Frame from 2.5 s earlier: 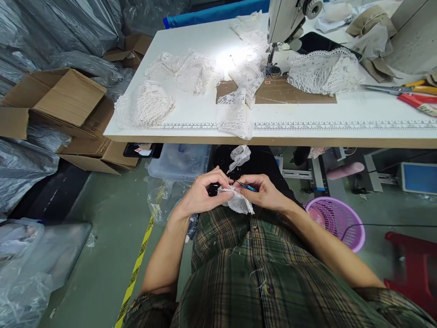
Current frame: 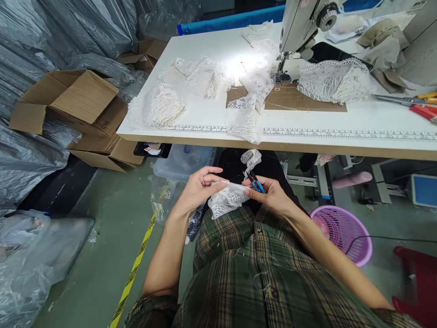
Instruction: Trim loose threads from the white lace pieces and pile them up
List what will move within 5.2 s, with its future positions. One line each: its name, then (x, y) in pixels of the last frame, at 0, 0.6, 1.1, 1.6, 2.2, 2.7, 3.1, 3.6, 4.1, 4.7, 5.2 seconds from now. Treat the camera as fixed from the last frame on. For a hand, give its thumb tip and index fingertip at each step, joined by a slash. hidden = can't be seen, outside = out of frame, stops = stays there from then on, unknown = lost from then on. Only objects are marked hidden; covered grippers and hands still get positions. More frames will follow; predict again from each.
blue thread snips: (257, 184) (258, 188) (277, 166) (274, 175) (264, 195) (260, 189) (258, 185) (255, 180) (259, 162) (261, 208) hidden
white lace piece: (251, 160) (251, 160) (252, 158) (257, 192) (237, 208) (232, 206) (231, 204) (231, 202) (218, 208) stops
white lace piece: (247, 122) (247, 122) (247, 122) (247, 122) (247, 122) (247, 122) (247, 122) (247, 122) (233, 161) (239, 211) (241, 202)
left hand: (228, 186)/(223, 174) (232, 187)/(229, 175) (257, 174)/(252, 162) (254, 189)/(249, 191) (245, 203)/(245, 198) (240, 198)/(240, 198) (239, 196)/(239, 197) (239, 188)/(237, 193) (235, 165)/(232, 162) (242, 191)/(248, 187) (240, 191)/(241, 191)
right hand: (243, 195)/(244, 187) (245, 196)/(245, 195) (265, 159)/(263, 164) (259, 179)/(253, 166) (250, 206)/(251, 206) (248, 187)/(247, 202) (244, 186)/(245, 199) (248, 181)/(247, 185) (248, 161)/(249, 154) (254, 214)/(249, 211) (249, 183)/(251, 198)

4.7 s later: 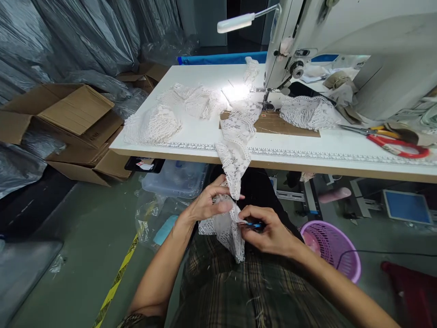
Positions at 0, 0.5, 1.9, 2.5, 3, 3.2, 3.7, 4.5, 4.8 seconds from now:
blue thread snips: (253, 225) hidden (268, 183) (246, 200) (248, 207) (251, 203) (252, 199) (252, 195) (256, 185)
white lace piece: (231, 229) (233, 219) (256, 199) (233, 214) (227, 213) (228, 212) (229, 209) (214, 213) (214, 213)
white lace piece: (234, 162) (234, 162) (234, 162) (234, 162) (234, 162) (234, 162) (234, 162) (234, 162) (233, 174)
left hand: (234, 208)/(240, 203) (232, 208)/(233, 208) (225, 208)/(225, 202) (232, 216)/(229, 215) (232, 208)/(225, 206) (230, 207)/(222, 195) (231, 202)/(224, 188) (211, 199)/(210, 193) (229, 186)/(224, 186)
right hand: (245, 232)/(240, 229) (241, 199)/(243, 215) (259, 190)/(259, 193) (234, 209)/(234, 209) (235, 217)/(238, 211) (238, 206)/(240, 210) (237, 205)/(244, 207) (242, 197)/(246, 202) (246, 184)/(248, 190)

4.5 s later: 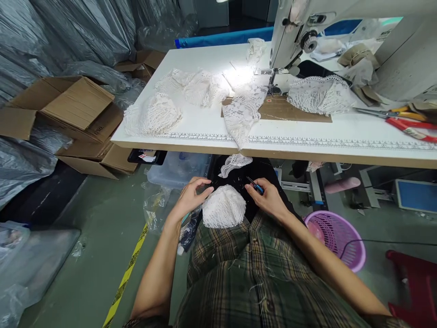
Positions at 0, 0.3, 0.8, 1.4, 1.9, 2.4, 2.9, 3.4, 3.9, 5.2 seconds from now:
blue thread snips: (256, 186) (260, 175) (248, 167) (252, 187) (258, 248) (268, 191) (277, 193) (268, 226) (266, 234) (254, 204)
white lace piece: (235, 164) (235, 164) (221, 182) (222, 198) (236, 251) (255, 198) (258, 199) (243, 231) (244, 239) (234, 228)
loose heap of white lace: (195, 87) (195, 87) (195, 87) (195, 87) (188, 85) (192, 79) stops
left hand: (214, 190)/(213, 184) (232, 176)/(227, 176) (213, 189)/(221, 181) (210, 198)/(215, 196) (220, 110)/(218, 93) (218, 79)/(207, 72) (236, 157)/(232, 168) (244, 226)/(243, 218) (244, 228)/(248, 229) (237, 220)/(237, 223)
right hand: (245, 188)/(249, 193) (250, 174)/(251, 181) (235, 170)/(230, 167) (234, 202)/(245, 198) (259, 266)/(253, 262) (253, 203)/(261, 202) (260, 204)/(257, 199) (253, 231)/(243, 225) (249, 243)/(238, 238) (239, 215)/(243, 225)

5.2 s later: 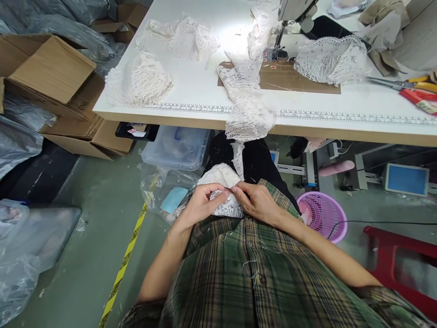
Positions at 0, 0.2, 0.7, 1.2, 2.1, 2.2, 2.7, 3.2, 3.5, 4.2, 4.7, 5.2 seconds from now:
blue thread snips: (249, 180) (248, 177) (257, 172) (306, 157) (308, 98) (302, 103) (301, 106) (301, 109) (302, 109) (298, 111) (302, 98) (300, 101)
white lace piece: (227, 201) (229, 198) (231, 187) (266, 161) (289, 76) (285, 77) (281, 77) (279, 80) (279, 79) (279, 81) (280, 79) (280, 76)
left hand: (231, 195)/(231, 199) (231, 190)/(232, 190) (235, 179)/(233, 171) (262, 157)/(260, 157) (270, 112)/(281, 97) (268, 114)/(278, 94) (264, 115)/(276, 96) (261, 116)/(271, 103) (260, 111)/(270, 101) (258, 114)/(269, 103) (268, 98)/(266, 103) (269, 93)/(264, 103)
right hand: (233, 191)/(237, 201) (250, 173)/(242, 184) (244, 174)/(243, 177) (285, 158)/(281, 162) (309, 105)/(293, 94) (303, 108)/(289, 97) (301, 112)/(286, 98) (302, 113)/(286, 101) (302, 112)/(285, 100) (298, 115)/(283, 104) (305, 103)/(284, 100) (285, 108)/(281, 99)

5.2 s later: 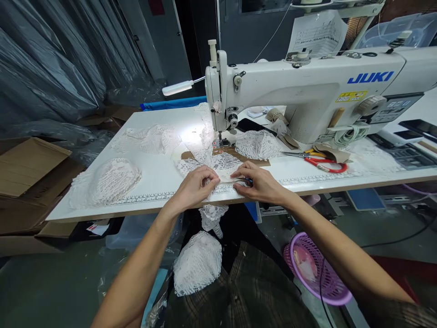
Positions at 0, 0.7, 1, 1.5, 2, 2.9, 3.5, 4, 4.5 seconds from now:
blue thread snips: (245, 181) (247, 187) (250, 184) (252, 181) (252, 182) (251, 183) (251, 184) (250, 182) (253, 194)
white lace piece: (225, 168) (226, 170) (225, 171) (226, 170) (226, 170) (225, 168) (226, 169) (226, 171) (229, 196)
left hand: (220, 181)/(220, 187) (219, 194)/(223, 190) (218, 196)/(223, 189) (220, 201)/(223, 188) (218, 189)/(224, 188) (217, 185)/(221, 186) (216, 195)/(220, 189) (216, 196)/(223, 189) (225, 209)/(224, 211)
right hand: (236, 188)/(232, 180) (245, 189)/(231, 185) (248, 185)/(233, 184) (245, 184)/(233, 183) (245, 184)/(232, 183) (247, 186)/(233, 183) (247, 186)/(234, 183) (245, 184)/(233, 184) (249, 197)/(237, 195)

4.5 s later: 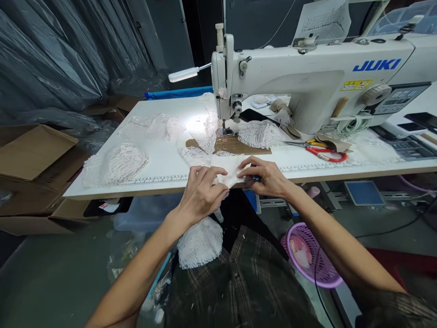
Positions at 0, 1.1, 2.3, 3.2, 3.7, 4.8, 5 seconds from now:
blue thread snips: (253, 179) (238, 211) (219, 205) (234, 227) (241, 222) (217, 221) (212, 220)
white lace piece: (230, 179) (200, 248) (191, 256) stops
white lace piece: hidden (211, 210) (203, 228) (208, 239) (220, 234) (209, 240) (208, 241)
left hand: (226, 190)/(225, 192) (206, 233)/(208, 232) (216, 224)/(216, 221) (209, 240)/(199, 255) (221, 226)/(220, 226) (210, 227)/(210, 233) (211, 229)/(209, 235)
right hand: (249, 182)/(238, 180) (227, 210)/(224, 204) (199, 208)/(191, 201) (217, 240)/(215, 237) (228, 233)/(226, 230) (213, 220)/(218, 232) (212, 220)/(221, 230)

